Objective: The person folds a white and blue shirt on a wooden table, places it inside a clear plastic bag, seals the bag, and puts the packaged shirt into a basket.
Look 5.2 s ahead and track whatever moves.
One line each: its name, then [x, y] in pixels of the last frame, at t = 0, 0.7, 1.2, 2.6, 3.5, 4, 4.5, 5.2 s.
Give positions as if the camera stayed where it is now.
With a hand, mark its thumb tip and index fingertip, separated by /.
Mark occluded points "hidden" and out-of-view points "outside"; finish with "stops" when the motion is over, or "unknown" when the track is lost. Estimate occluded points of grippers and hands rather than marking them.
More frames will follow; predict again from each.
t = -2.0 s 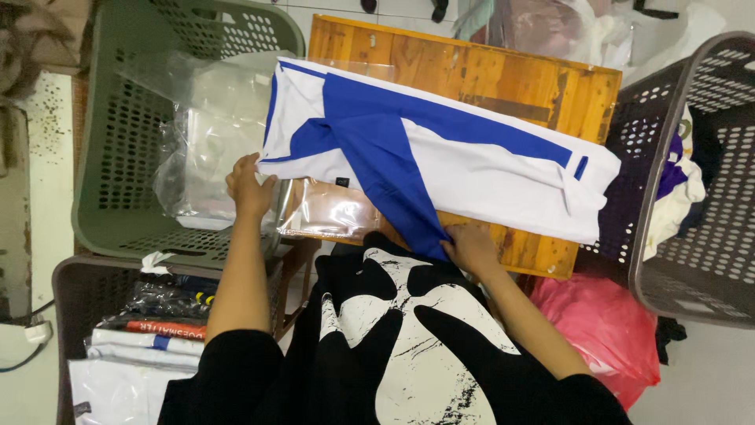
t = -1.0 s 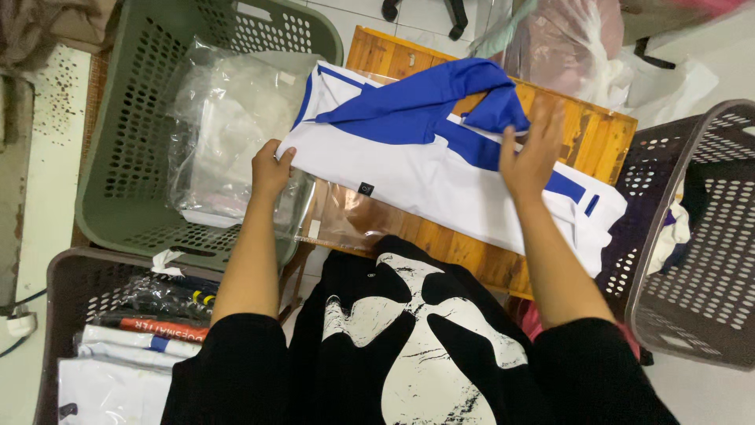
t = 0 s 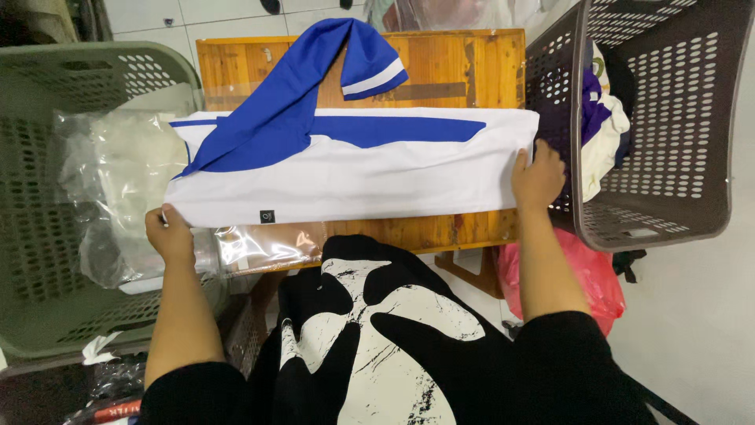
white and blue shirt: [354, 163] [360, 167] [363, 165] [365, 173] [341, 179] [328, 178] [331, 168] [348, 186]
left hand: [160, 207]/[165, 212] [173, 207]/[170, 216] [328, 168]/[340, 155] [302, 236]/[295, 209] [208, 227]/[201, 223] [206, 230]/[205, 225] [207, 228]/[199, 236] [202, 232]/[194, 238]
right hand: [523, 153]/[540, 143] [536, 178]/[536, 180] [507, 140]/[506, 133] [512, 193]/[539, 178] [454, 199]/[471, 176] [382, 128]/[387, 100] [366, 84]/[368, 81] [515, 138]/[497, 103]

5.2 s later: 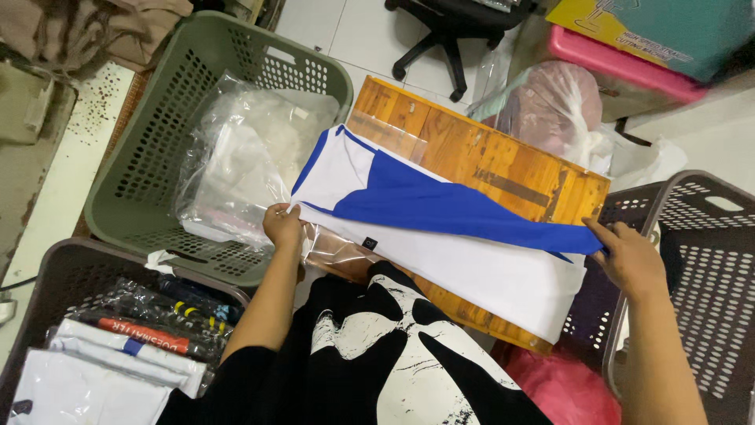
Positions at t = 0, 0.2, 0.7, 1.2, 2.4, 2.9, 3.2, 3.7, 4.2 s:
white and blue shirt: [436, 227] [442, 231] [438, 228] [436, 225] [450, 230] [445, 236] [440, 235] [433, 229] [408, 214]
left hand: [296, 206]/[289, 207] [297, 207]/[289, 206] [298, 204]/[289, 205] [293, 203]/[283, 205] [340, 203]/[318, 178] [393, 243]/[397, 217] [383, 239]/[386, 213] [416, 246]/[424, 228] [469, 259]/[454, 249]
right hand: [590, 253]/[587, 220] [625, 245]/[603, 210] [544, 321]/[546, 286] [548, 276]/[569, 286] [552, 281]/[582, 272] [559, 305]/[588, 323] [554, 311]/[563, 322] [548, 297]/[558, 298] [467, 275]/[485, 266]

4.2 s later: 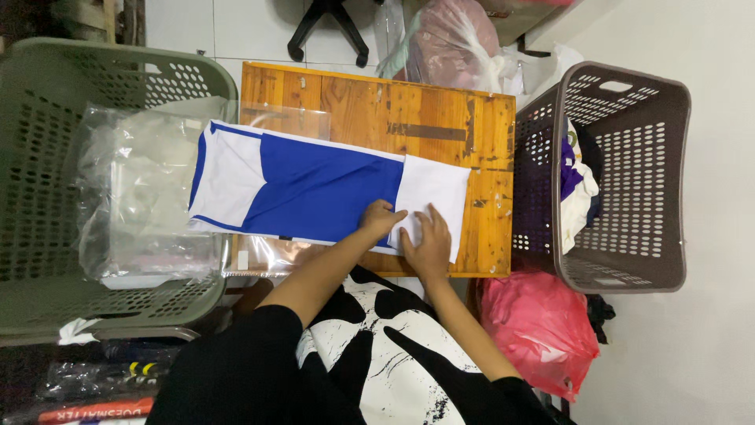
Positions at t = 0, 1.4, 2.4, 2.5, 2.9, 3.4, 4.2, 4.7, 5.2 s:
white and blue shirt: [330, 189] [350, 182] [373, 188] [395, 194] [440, 208] [373, 191] [434, 200] [428, 195] [425, 198]
left hand: [407, 213]/[391, 209] [424, 213]/[423, 185] [431, 223]/[437, 200] [399, 208]/[400, 182] [339, 226]/[334, 199] [384, 175]/[394, 176] [495, 233]/[491, 224] [485, 219]/[485, 200] [440, 229]/[430, 213]
right hand: [403, 228]/[416, 214] [438, 198]/[449, 175] [484, 221]/[486, 211] [505, 225]/[506, 212] [543, 226]/[545, 212] [393, 195]/[403, 175] [532, 224]/[538, 210] [524, 238]/[544, 218] [497, 240]/[508, 220]

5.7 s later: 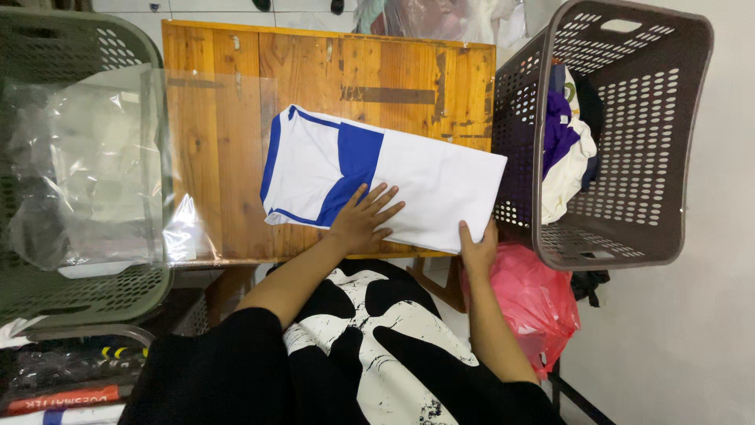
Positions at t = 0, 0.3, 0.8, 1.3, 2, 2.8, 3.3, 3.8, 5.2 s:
white and blue shirt: [380, 179] [381, 179] [309, 164] [317, 170] [323, 168] [324, 160] [324, 160] [323, 164] [357, 185]
left hand: [391, 229]/[403, 203] [399, 223]/[403, 194] [329, 164]/[333, 146] [286, 161]/[287, 146] [297, 198]/[289, 164] [311, 152]/[303, 116] [304, 194]/[299, 162] [270, 181]/[265, 151] [308, 183]/[302, 176]
right hand: [461, 223]/[488, 214] [487, 217]/[494, 210] [322, 202]/[319, 179] [333, 200]/[348, 170] [343, 166]/[366, 141] [348, 158]/[371, 128] [331, 199]/[347, 163] [326, 204]/[346, 168] [409, 166]/[415, 162]

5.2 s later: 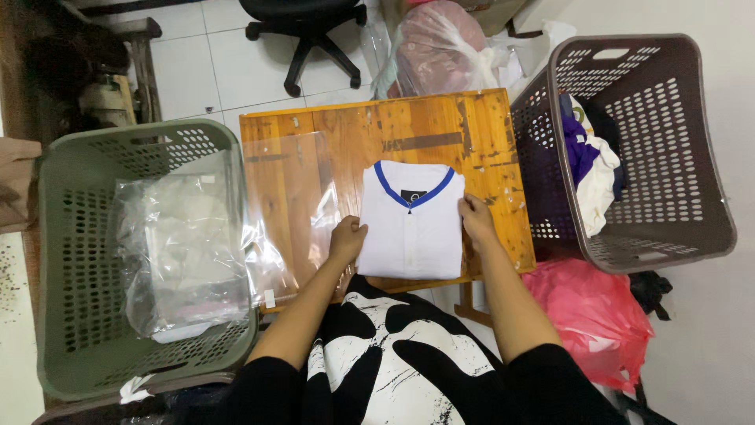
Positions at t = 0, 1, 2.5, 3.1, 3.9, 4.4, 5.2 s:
white and blue shirt: [410, 221] [413, 221] [415, 215] [415, 215] [459, 222] [458, 234] [474, 237]
clear plastic bag: [287, 218] [287, 218] [287, 218] [287, 218] [309, 209] [309, 206] [331, 194]
left hand: [368, 226]/[361, 221] [377, 239]/[369, 235] [399, 208]/[385, 183] [395, 203]/[382, 177] [362, 262]/[341, 232] [339, 265]/[326, 235] [361, 232]/[352, 212]
right hand: [455, 197]/[458, 193] [455, 232]/[457, 238] [438, 207]/[449, 184] [434, 200]/[446, 176] [445, 266]/[449, 249] [423, 253]/[434, 222] [391, 233]/[396, 221]

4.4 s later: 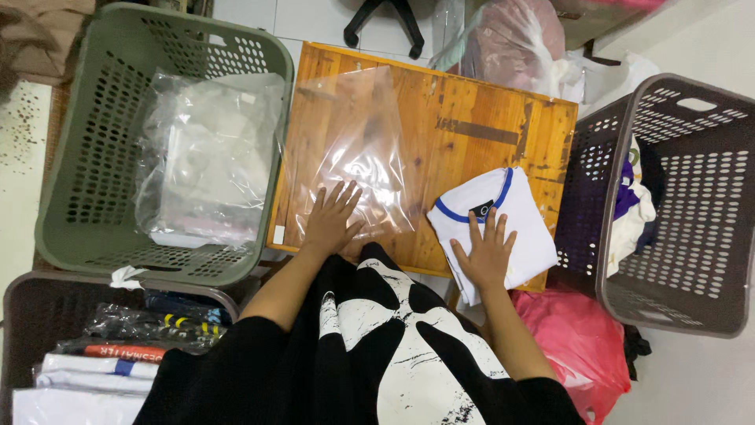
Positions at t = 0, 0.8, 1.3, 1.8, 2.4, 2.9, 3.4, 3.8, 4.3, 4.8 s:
white and blue shirt: [493, 233] [511, 241] [504, 241] [507, 235] stops
clear plastic bag: [350, 157] [378, 151] [375, 149] [400, 149] [380, 145] [354, 139] [360, 139] [359, 139] [364, 139] [367, 121]
left hand: [364, 223]/[361, 191] [400, 198]/[396, 175] [400, 220]/[407, 195] [418, 218]/[427, 190] [303, 157]/[350, 151] [332, 176]/[330, 169] [337, 177]/[331, 172] [337, 177]/[332, 175] [340, 177]/[335, 175] [343, 156]/[325, 135]
right hand: [452, 240]/[472, 214] [428, 209]/[437, 200] [433, 244]/[446, 220] [416, 207]/[419, 204] [404, 233]/[376, 219] [409, 218]/[402, 208] [400, 219]/[399, 205] [395, 221]/[396, 204] [386, 217]/[387, 185] [448, 160]/[417, 146]

